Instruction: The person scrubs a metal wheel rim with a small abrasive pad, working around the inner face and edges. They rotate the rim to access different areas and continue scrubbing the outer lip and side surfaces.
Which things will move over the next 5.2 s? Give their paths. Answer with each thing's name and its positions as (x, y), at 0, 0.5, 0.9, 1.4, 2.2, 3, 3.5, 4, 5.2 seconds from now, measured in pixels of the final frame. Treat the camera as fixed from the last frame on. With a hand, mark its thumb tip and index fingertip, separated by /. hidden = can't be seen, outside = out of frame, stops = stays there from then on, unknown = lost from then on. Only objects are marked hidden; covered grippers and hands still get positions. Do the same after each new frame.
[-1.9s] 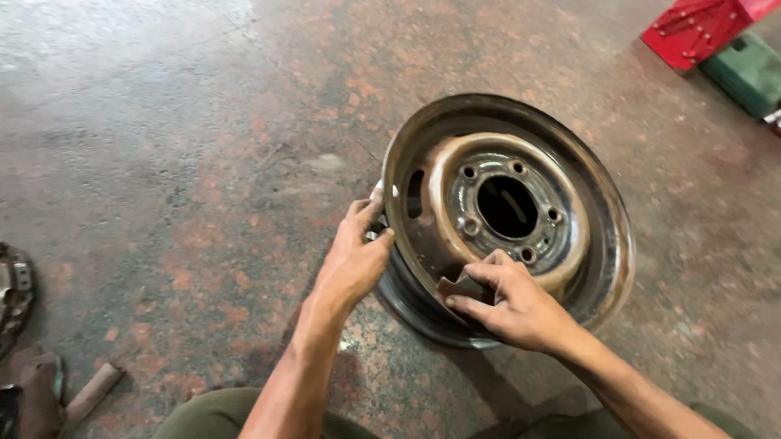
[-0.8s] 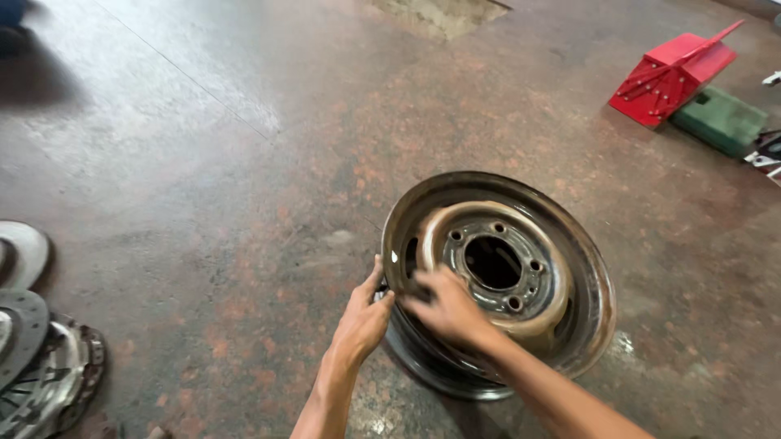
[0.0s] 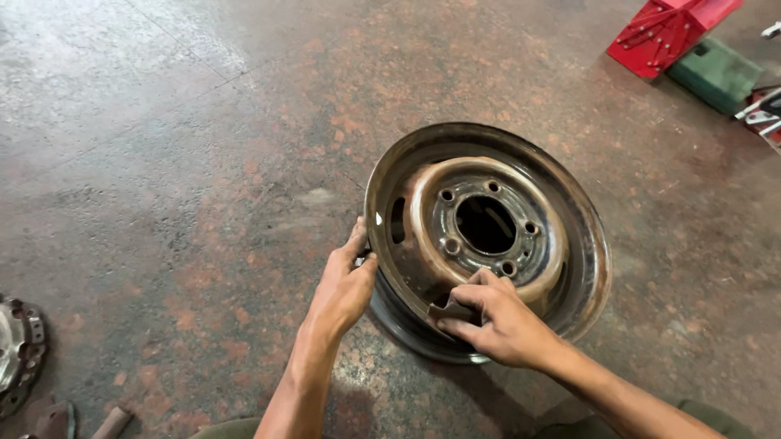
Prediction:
rusty steel wheel rim: (486, 234) (490, 227) (488, 219) (484, 218) (487, 212) (492, 223) (481, 216) stops
small brown abrasive pad: (453, 312) (460, 310) (445, 294) (487, 316) (393, 219) (530, 291) (457, 306) (446, 291) (584, 288)
left hand: (375, 253)/(368, 217) (375, 252)/(368, 214) (371, 242)/(358, 214) (365, 238)/(356, 212) (365, 225)/(361, 200) (417, 250)/(365, 213) (390, 250)/(370, 217) (380, 253)/(370, 220) (386, 225)/(357, 208)
right hand: (437, 319)/(435, 296) (442, 324)/(442, 301) (435, 307)/(432, 287) (481, 337)/(477, 312) (381, 231)/(384, 219) (522, 294)/(519, 277) (458, 320)/(445, 297) (441, 305)/(433, 289) (611, 292)/(572, 289)

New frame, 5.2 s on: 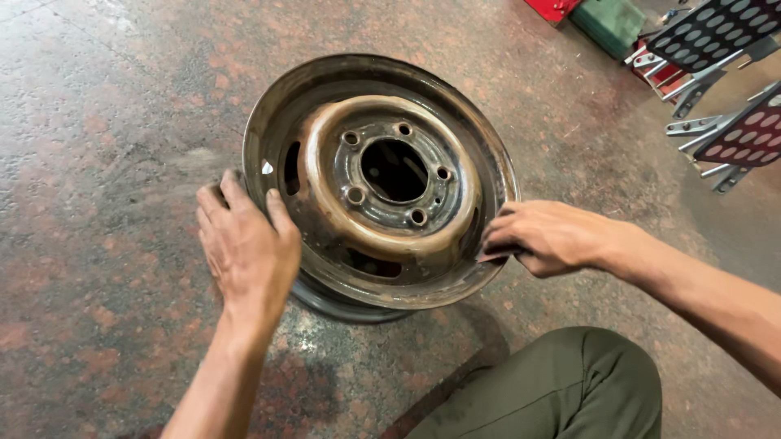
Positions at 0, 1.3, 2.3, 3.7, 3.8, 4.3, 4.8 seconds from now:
small brown abrasive pad: (495, 252) (430, 283) (418, 289) hidden hidden hidden (422, 296)
left hand: (274, 196)/(235, 177) (279, 200)/(232, 171) (247, 193)/(241, 172) (233, 204)/(234, 180) stops
right hand: (520, 255)/(484, 254) (446, 292)/(422, 281) (417, 293)/(427, 289) (258, 181)/(286, 201) (264, 186)/(291, 210) (325, 269)/(339, 263) (403, 295)/(407, 290)

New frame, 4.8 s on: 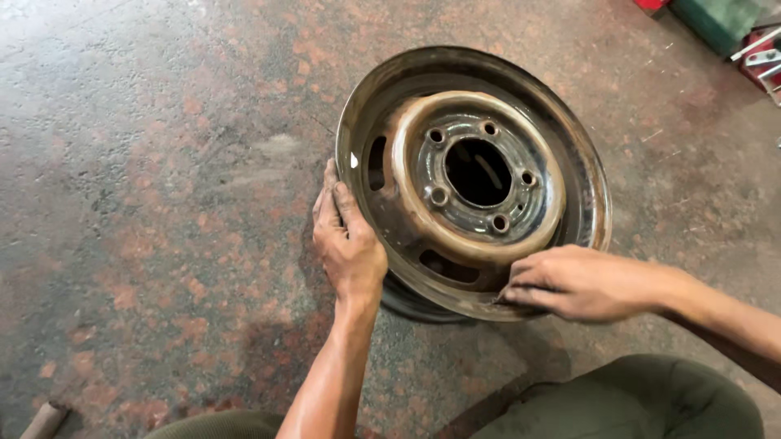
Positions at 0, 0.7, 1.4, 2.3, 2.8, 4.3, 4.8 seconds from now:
small brown abrasive pad: (508, 296) (427, 258) hidden hidden (525, 284) (530, 267) (458, 274)
left hand: (336, 187)/(329, 164) (344, 187)/(332, 166) (342, 181)/(340, 159) (345, 184)/(335, 165) (377, 226)/(340, 210) (328, 170)/(315, 148) (331, 163)/(322, 144)
right hand: (488, 294)/(489, 288) (431, 271)/(440, 267) (386, 230)/(418, 243) (422, 268)/(442, 268) (526, 283)/(536, 280) (516, 273)/(531, 270) (460, 283)/(477, 283)

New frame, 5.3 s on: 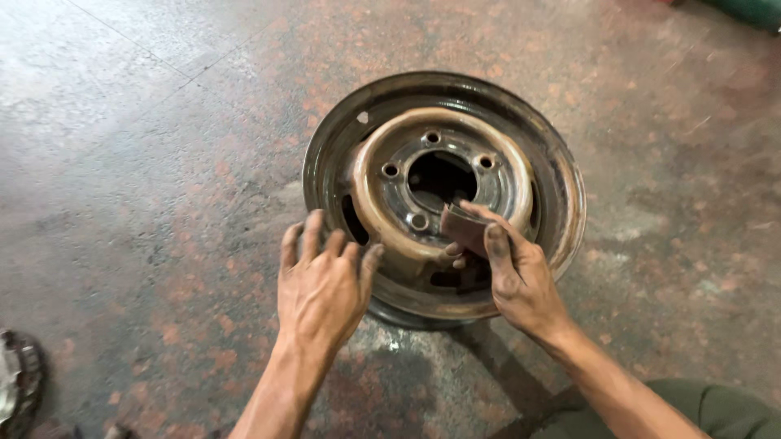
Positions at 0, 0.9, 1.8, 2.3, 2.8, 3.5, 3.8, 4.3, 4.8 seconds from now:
rusty steel wheel rim: (442, 193) (442, 193) (420, 193) (428, 200) (425, 198) (422, 198) (425, 193) (428, 192) (428, 200)
small brown abrasive pad: (466, 229) (413, 287) (376, 262) (418, 292) (407, 286) (496, 295) (418, 304) (481, 301) (521, 291)
left hand: (376, 247)/(352, 254) (342, 234)/(301, 204) (317, 232)/(318, 219) (312, 221)/(297, 207) (320, 233)/(299, 218) (317, 231)/(295, 214) (312, 225)/(294, 207) stops
right hand: (491, 234)/(458, 210) (414, 297)/(408, 284) (397, 285)/(397, 279) (423, 312)/(420, 298) (409, 297)/(408, 284) (489, 299)/(496, 288) (415, 315)/(443, 312) (466, 307)/(486, 291) (497, 306)/(512, 294)

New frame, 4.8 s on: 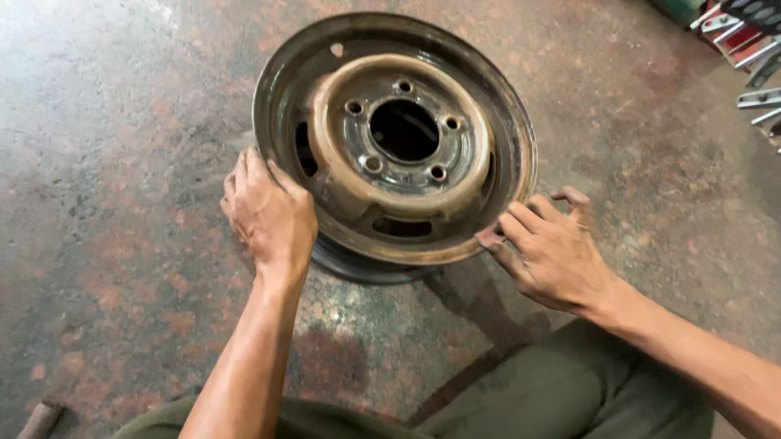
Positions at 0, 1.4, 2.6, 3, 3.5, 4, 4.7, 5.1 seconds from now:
small brown abrasive pad: (489, 235) (470, 235) (422, 252) (408, 246) (453, 233) (441, 231) (409, 242) (406, 245)
left hand: (273, 163)/(255, 144) (281, 169)/(248, 143) (320, 213)/(248, 183) (313, 196)/(250, 163) (307, 194)/(246, 158) (308, 197)/(244, 162) (299, 183)/(233, 139) (301, 185)/(239, 136)
right hand: (466, 250)/(480, 238) (457, 235)/(472, 228) (416, 252)/(425, 228) (405, 254)/(415, 240) (426, 245)/(433, 227) (435, 237)/(438, 230) (405, 251)/(419, 243) (406, 259)/(420, 245)

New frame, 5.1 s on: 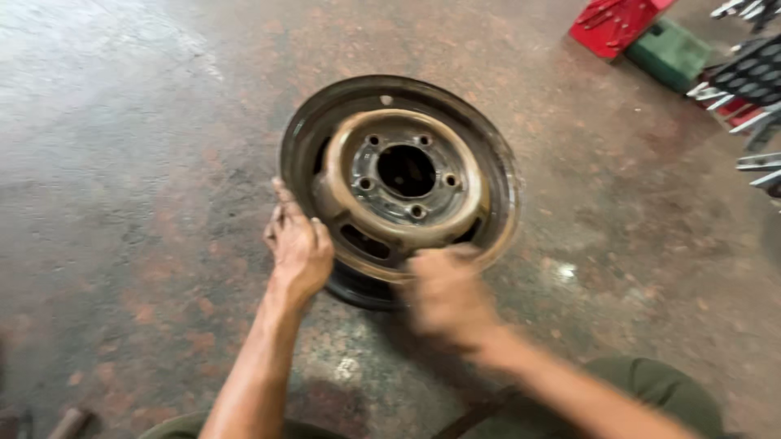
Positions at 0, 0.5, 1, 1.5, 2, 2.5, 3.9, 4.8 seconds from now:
rusty steel wheel rim: (404, 182) (389, 175) (387, 178) (390, 176) (399, 185) (400, 194) (399, 180) (409, 185)
small brown abrasive pad: (406, 278) (464, 244) (454, 247) (415, 258) hidden hidden (375, 249) (386, 253)
left hand: (319, 227)/(271, 187) (321, 229)/(282, 222) (313, 227)/(278, 211) (311, 217)/(279, 196) (309, 209)/(279, 191) (301, 202)/(279, 183) (308, 216)/(291, 193) (318, 219)/(306, 201)
right hand: (406, 290)/(418, 279) (463, 245)/(459, 242) (443, 250)/(451, 252) (415, 257)/(429, 263) (380, 260)/(394, 266) (348, 253)/(364, 265) (379, 258)/(373, 248) (383, 260)/(376, 249)

